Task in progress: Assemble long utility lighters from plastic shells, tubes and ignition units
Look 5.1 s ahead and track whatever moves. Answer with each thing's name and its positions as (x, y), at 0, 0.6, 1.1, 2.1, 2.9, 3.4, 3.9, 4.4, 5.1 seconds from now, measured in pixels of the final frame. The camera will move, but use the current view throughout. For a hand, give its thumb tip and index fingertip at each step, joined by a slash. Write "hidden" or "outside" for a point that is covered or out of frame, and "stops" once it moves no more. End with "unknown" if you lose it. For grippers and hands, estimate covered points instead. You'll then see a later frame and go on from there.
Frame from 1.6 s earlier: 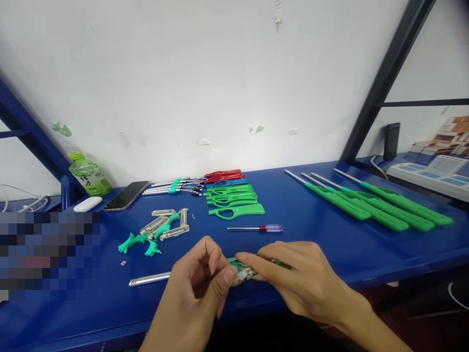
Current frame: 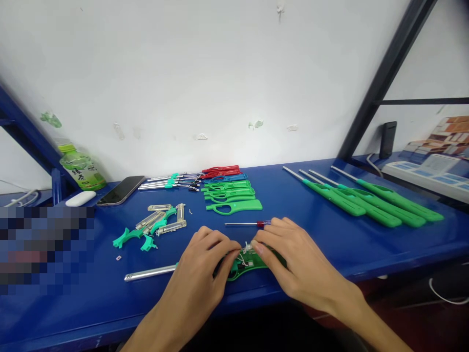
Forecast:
left hand: (235, 247)/(245, 250) (237, 250)/(244, 256) (235, 250)/(243, 257) (232, 250)/(240, 254) (233, 251)/(242, 252) (220, 244)/(231, 244) (220, 260)/(233, 257) (205, 262)/(232, 260) (203, 267)/(227, 261)
right hand: (255, 244)/(257, 258) (253, 248)/(253, 258) (251, 252)/(251, 260) (253, 251)/(243, 245) (253, 253)/(245, 246) (253, 244)/(252, 250) (255, 249)/(252, 253) (257, 253)/(250, 253) (257, 257)/(248, 252)

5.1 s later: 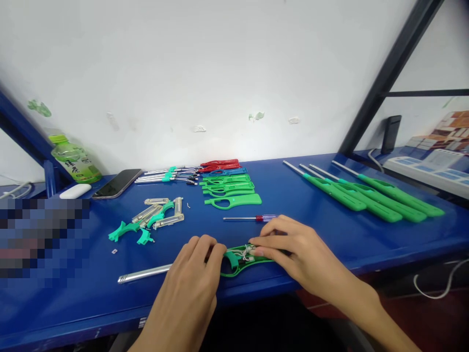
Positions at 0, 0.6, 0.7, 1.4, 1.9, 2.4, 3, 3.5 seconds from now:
left hand: (200, 261)/(225, 254) (212, 253)/(223, 255) (213, 253)/(223, 255) (200, 260)/(227, 253) (193, 271)/(227, 253) (231, 266)/(243, 252) (225, 269)/(244, 252) (223, 269)/(244, 253)
right hand: (256, 251)/(246, 246) (256, 252)/(247, 248) (256, 251)/(247, 248) (256, 250)/(247, 246) (256, 249)/(255, 253) (258, 248)/(257, 255) (258, 247)/(254, 252) (262, 245)/(250, 247)

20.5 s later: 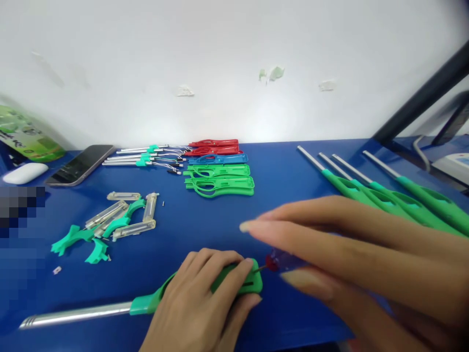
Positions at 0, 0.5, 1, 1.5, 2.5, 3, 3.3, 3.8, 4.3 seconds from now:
screwdriver with red and purple handle: (272, 263) (256, 256) (259, 261) (261, 259) (270, 255) (268, 257) (266, 258) (264, 260) (259, 259)
left hand: (246, 287)/(255, 264) (243, 281)/(251, 264) (244, 278)/(253, 261) (241, 278)/(252, 262) (244, 278)/(252, 262) stops
right hand: (302, 249)/(245, 232) (279, 256)/(233, 235) (278, 259)/(240, 240) (284, 263)/(241, 227) (286, 254)/(248, 220) (275, 298)/(237, 275) unknown

